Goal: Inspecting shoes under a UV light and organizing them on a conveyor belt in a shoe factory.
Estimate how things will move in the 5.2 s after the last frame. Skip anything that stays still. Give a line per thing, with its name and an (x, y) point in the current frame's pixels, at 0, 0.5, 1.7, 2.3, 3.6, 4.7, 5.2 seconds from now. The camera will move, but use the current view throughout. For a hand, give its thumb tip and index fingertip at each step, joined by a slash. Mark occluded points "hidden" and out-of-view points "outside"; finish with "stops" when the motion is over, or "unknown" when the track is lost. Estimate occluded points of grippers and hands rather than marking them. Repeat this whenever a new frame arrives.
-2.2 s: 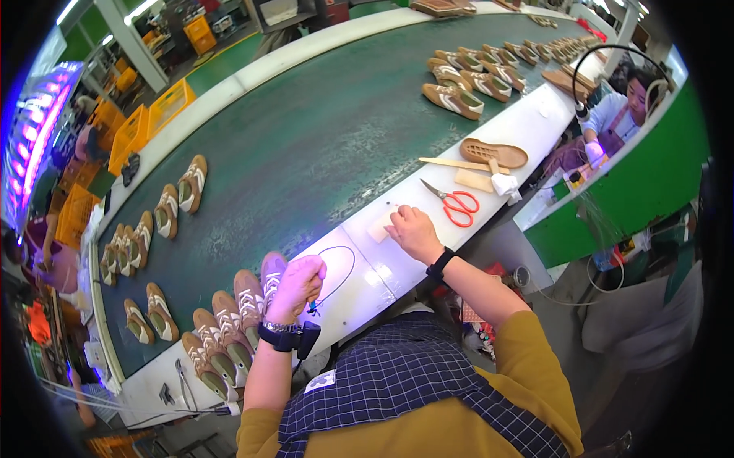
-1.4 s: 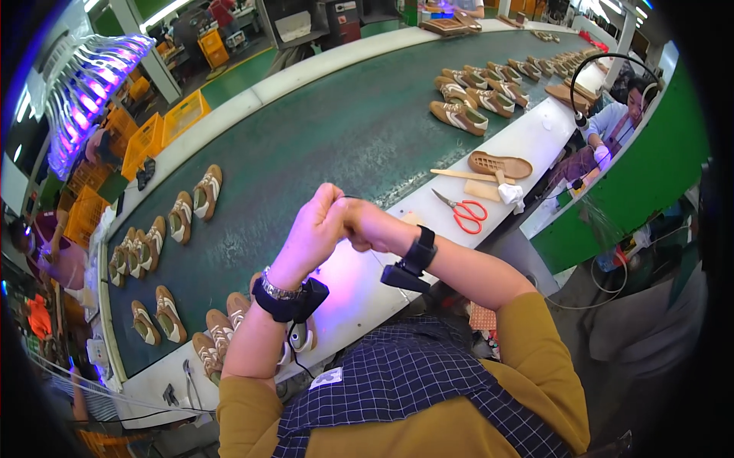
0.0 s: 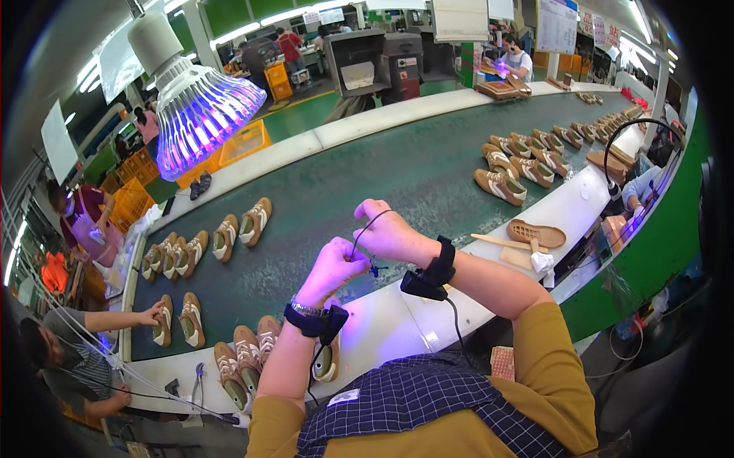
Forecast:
black cord loop with blue binder clip: (368, 254) (374, 251) (375, 254) (384, 267) (386, 287) (424, 249) (460, 279)
left hand: (366, 266)/(361, 262) (369, 256)/(370, 263) (363, 259)/(364, 259) (384, 273)/(374, 265) (374, 295)/(371, 280) (418, 263)/(419, 268) (461, 290)/(465, 289)
right hand: (360, 234)/(361, 215) (373, 234)/(376, 223) (388, 252)/(388, 246) (395, 271)/(388, 252) (401, 265)/(400, 270) (431, 219)/(418, 232) (378, 252)/(391, 248)

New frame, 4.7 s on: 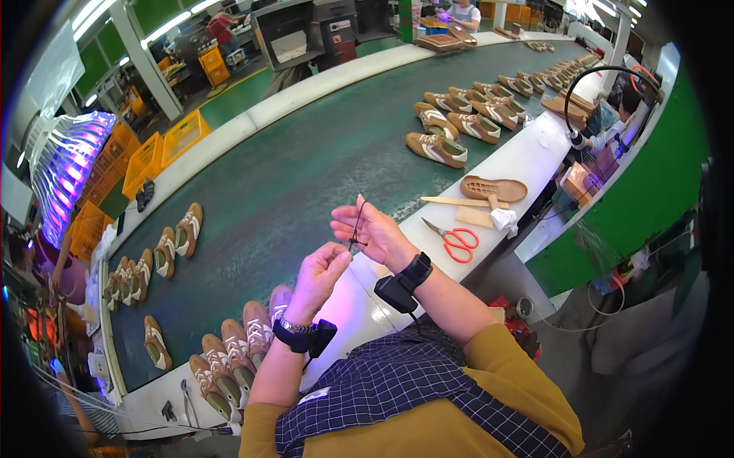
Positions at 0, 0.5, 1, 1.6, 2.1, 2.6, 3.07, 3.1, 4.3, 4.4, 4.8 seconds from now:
black cord loop with blue binder clip: (356, 235) (401, 268) (379, 275) (391, 280) (408, 274) (428, 265) (451, 255) (451, 248) (607, 365) (591, 368) (534, 369)
left hand: (349, 254)/(352, 259) (403, 281)/(409, 277) (344, 299)/(348, 294) (389, 323)/(395, 321) (408, 232)/(403, 237) (450, 277)/(447, 278) (424, 307)/(422, 312) (419, 296)/(420, 301) (539, 430)/(562, 417) (498, 418)/(494, 403) (532, 310)/(551, 290)
right hand: (360, 198)/(347, 215) (314, 240)/(330, 231) (302, 177)/(297, 182) (318, 108)/(309, 116) (300, 202)/(302, 191) (290, 245)/(298, 239) (355, 41)/(351, 44) (355, 26)/(350, 27) (386, 163)/(384, 158) (382, 136)/(379, 131) outside

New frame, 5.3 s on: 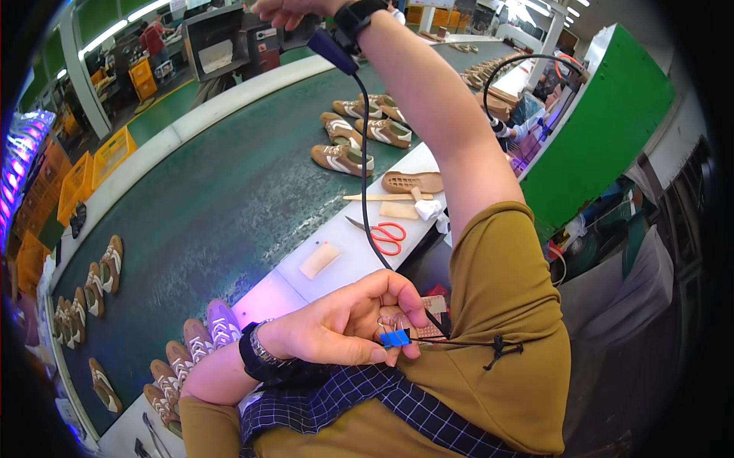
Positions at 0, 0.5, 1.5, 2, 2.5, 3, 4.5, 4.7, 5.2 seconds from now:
black cord loop with blue binder clip: (459, 343) (459, 363) (459, 365) (461, 363) (461, 354) (459, 345) (454, 339) (453, 335) (493, 321)
left hand: (389, 358)/(423, 305) (407, 360)/(434, 340) (401, 362)/(436, 327) (408, 370)/(427, 360) (416, 348)/(430, 341) (405, 344)/(426, 334) (416, 339)/(420, 333) (418, 334)/(421, 329) (404, 323)/(410, 321)
right hand: (254, 7)/(264, 14) (253, 41)/(266, 42) (199, 220)/(196, 204) (210, 229)/(205, 216) (216, 231)/(211, 213) (221, 230)/(220, 218) (263, 230)/(262, 228) (277, 231)/(276, 229) (434, 320)/(424, 318)

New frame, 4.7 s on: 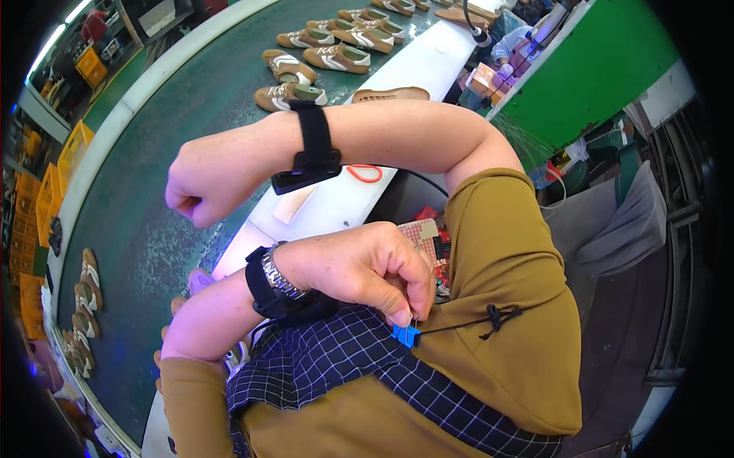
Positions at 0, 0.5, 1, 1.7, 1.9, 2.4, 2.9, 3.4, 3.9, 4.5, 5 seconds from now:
black cord loop with blue binder clip: (453, 326) (507, 307) (507, 311) (499, 296) (497, 299) (499, 298) (500, 301) (462, 308) (462, 303) (473, 306) (477, 307)
left hand: (406, 330)/(410, 319) (386, 313)/(395, 306) (391, 296)/(394, 290) (391, 289)/(389, 283) (399, 286)/(397, 281) (391, 287)/(394, 281) (394, 294)/(404, 288) (412, 309)/(428, 299) (421, 296)/(436, 298) (396, 302)/(395, 303) (397, 295)/(392, 284)
right hand: (205, 218)/(205, 214) (425, 331)/(412, 331) (409, 348)/(401, 344) (434, 318)/(433, 290) (440, 303)/(434, 289) (441, 309)/(435, 290) (428, 320)/(425, 304) (409, 292)/(405, 278) (389, 254)/(379, 235) (408, 255)/(427, 267) (422, 289)/(451, 298)

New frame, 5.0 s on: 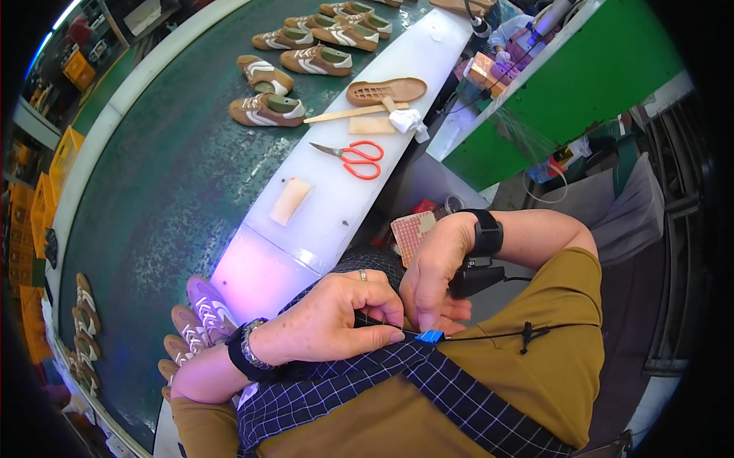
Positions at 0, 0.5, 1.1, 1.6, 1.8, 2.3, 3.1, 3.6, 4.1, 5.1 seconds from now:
black cord loop with blue binder clip: (482, 337) (491, 336) (506, 332) (513, 336) (511, 336) (511, 339) (498, 343) stops
left hand: (400, 341)/(395, 329) (411, 327)/(407, 316) (435, 321)/(442, 312) (446, 314)/(446, 308) (450, 312)/(445, 307) (454, 311)/(449, 307) (411, 288)/(426, 271) (323, 336)/(371, 312) (249, 275)/(270, 254) (315, 299)/(321, 286)
right hand: (427, 331)/(456, 335) (456, 323)/(467, 329) (478, 312)/(484, 321) (493, 323)/(496, 310) (491, 318)/(496, 303) (489, 317)/(500, 302) (428, 215)/(429, 231) (499, 161)/(496, 165) (536, 175)/(534, 180) (442, 273)/(445, 279)

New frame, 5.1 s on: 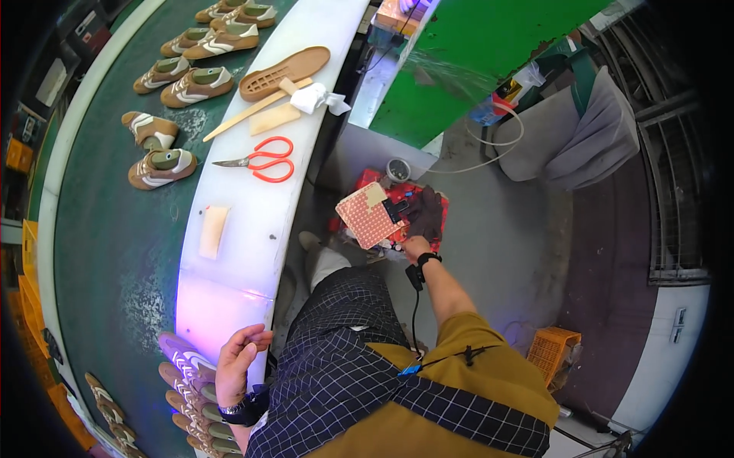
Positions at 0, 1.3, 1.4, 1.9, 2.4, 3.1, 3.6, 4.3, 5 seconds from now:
black cord loop with blue binder clip: hidden hidden hidden hidden hidden hidden (435, 193) (189, 435) outside
left hand: (256, 346)/(260, 327) (248, 339)/(250, 327) (244, 339)/(246, 327) (240, 350)/(243, 336) (247, 365)/(251, 356) (250, 350)/(253, 341) (224, 380)/(226, 365) (199, 427)/(175, 396) outside
right hand: (401, 244)/(406, 248) (398, 229)/(403, 228) (406, 222)/(409, 223) (423, 202)/(425, 202) (400, 230)/(406, 223) (417, 207)/(421, 206) (443, 170)/(445, 178) (204, 443)/(192, 441) outside

